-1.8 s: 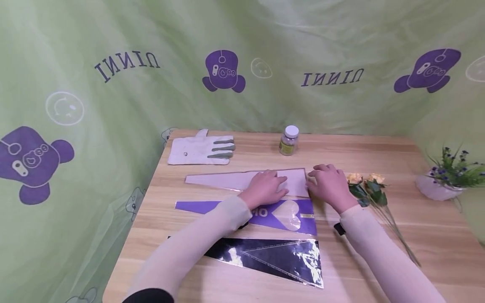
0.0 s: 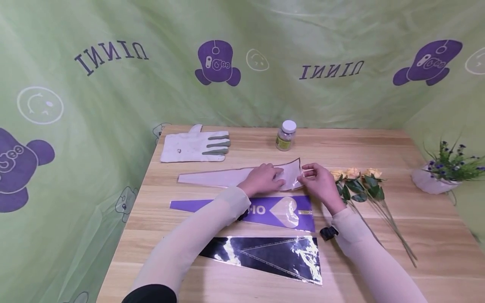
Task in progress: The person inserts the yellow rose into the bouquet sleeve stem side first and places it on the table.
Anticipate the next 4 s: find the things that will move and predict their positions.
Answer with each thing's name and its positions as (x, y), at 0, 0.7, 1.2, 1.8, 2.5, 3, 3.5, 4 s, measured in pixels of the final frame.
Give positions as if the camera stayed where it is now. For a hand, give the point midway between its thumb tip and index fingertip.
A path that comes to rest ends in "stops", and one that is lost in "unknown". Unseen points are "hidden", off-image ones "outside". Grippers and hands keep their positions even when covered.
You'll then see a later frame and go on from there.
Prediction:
yellow rose with leafy stem: (351, 202) (351, 202) (351, 202) (351, 202) (351, 202) (348, 200) (351, 157) (346, 151)
right hand: (301, 174) (295, 176) (294, 177) (294, 176) (353, 199) (348, 200) (355, 155) (353, 148)

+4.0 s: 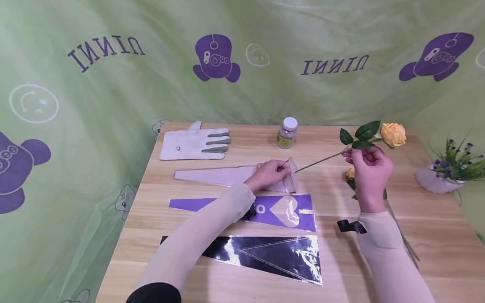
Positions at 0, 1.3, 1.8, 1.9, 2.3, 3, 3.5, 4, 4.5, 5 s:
yellow rose with leafy stem: (349, 150) (334, 161) (327, 164) (327, 164) (330, 164) (320, 166) (315, 167) (311, 167) (307, 167) (305, 168)
left hand: (291, 172) (294, 171) (294, 170) (295, 170) (294, 171) (298, 170) (300, 168) stops
right hand: (356, 147) (347, 160) (342, 162) (343, 162) (346, 162) (335, 164) (330, 164) (325, 166) (326, 165) (322, 166)

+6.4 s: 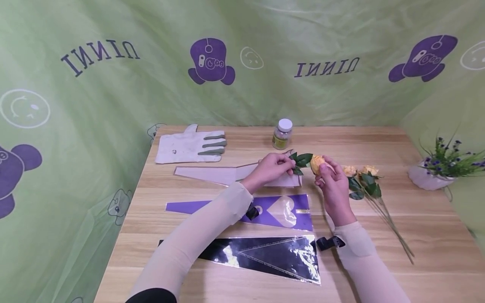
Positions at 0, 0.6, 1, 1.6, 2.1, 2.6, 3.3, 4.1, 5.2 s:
purple bouquet sleeve with heart: (254, 209) (254, 209) (254, 209) (254, 209) (254, 209) (254, 209) (254, 209) (254, 209) (244, 208)
yellow rose with leafy stem: (297, 163) (296, 164) (295, 163) (292, 171) (289, 175) (259, 169) (254, 170) stops
left hand: (296, 165) (297, 167) (296, 170) (298, 172) (298, 170) (298, 168) (297, 169) (275, 186) (280, 233)
right hand: (324, 162) (317, 169) (314, 171) (305, 173) (304, 174) (303, 171) (298, 179) (302, 183) (307, 223)

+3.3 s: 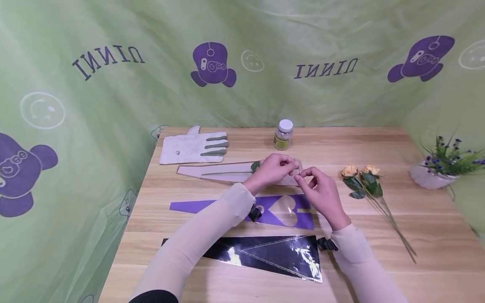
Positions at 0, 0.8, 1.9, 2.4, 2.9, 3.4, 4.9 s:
purple bouquet sleeve with heart: (255, 208) (255, 208) (245, 206) (243, 203) stops
left hand: (297, 168) (276, 185) (281, 231) (280, 224) (278, 224) (280, 221) (290, 218)
right hand: (298, 178) (303, 182) (308, 222) (307, 209) (305, 206) (311, 204) (298, 205)

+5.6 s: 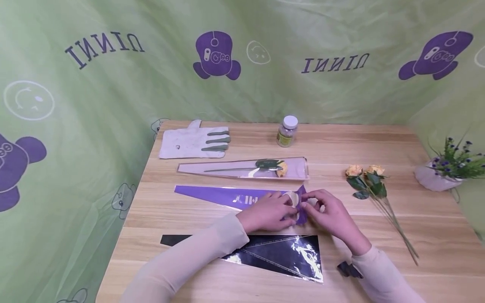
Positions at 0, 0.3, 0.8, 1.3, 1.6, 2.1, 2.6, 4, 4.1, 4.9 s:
yellow rose with leafy stem: (369, 192) (369, 192) (369, 192) (369, 192) (369, 192) (369, 192) (366, 189) (355, 180) (352, 180) (350, 181)
left hand: (299, 217) (293, 202) (300, 210) (300, 206) (299, 204) (299, 203) (300, 203) stops
right hand: (302, 203) (301, 204) (306, 203) (308, 201) (325, 192) (373, 191) (366, 188) (366, 177) (364, 177) (369, 178)

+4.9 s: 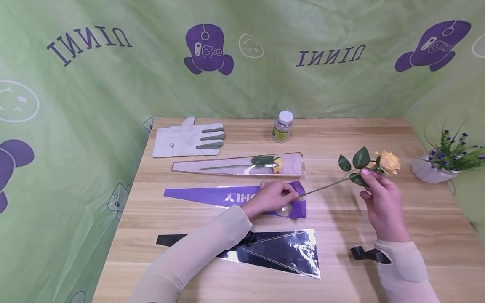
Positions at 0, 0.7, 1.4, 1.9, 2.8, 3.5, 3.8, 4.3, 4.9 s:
yellow rose with leafy stem: (347, 178) (336, 183) (327, 186) (321, 189) (314, 192) (309, 193) stops
right hand: (366, 174) (360, 178) (350, 183) (343, 186) (335, 189) (326, 193) (327, 192) (338, 190) (332, 191)

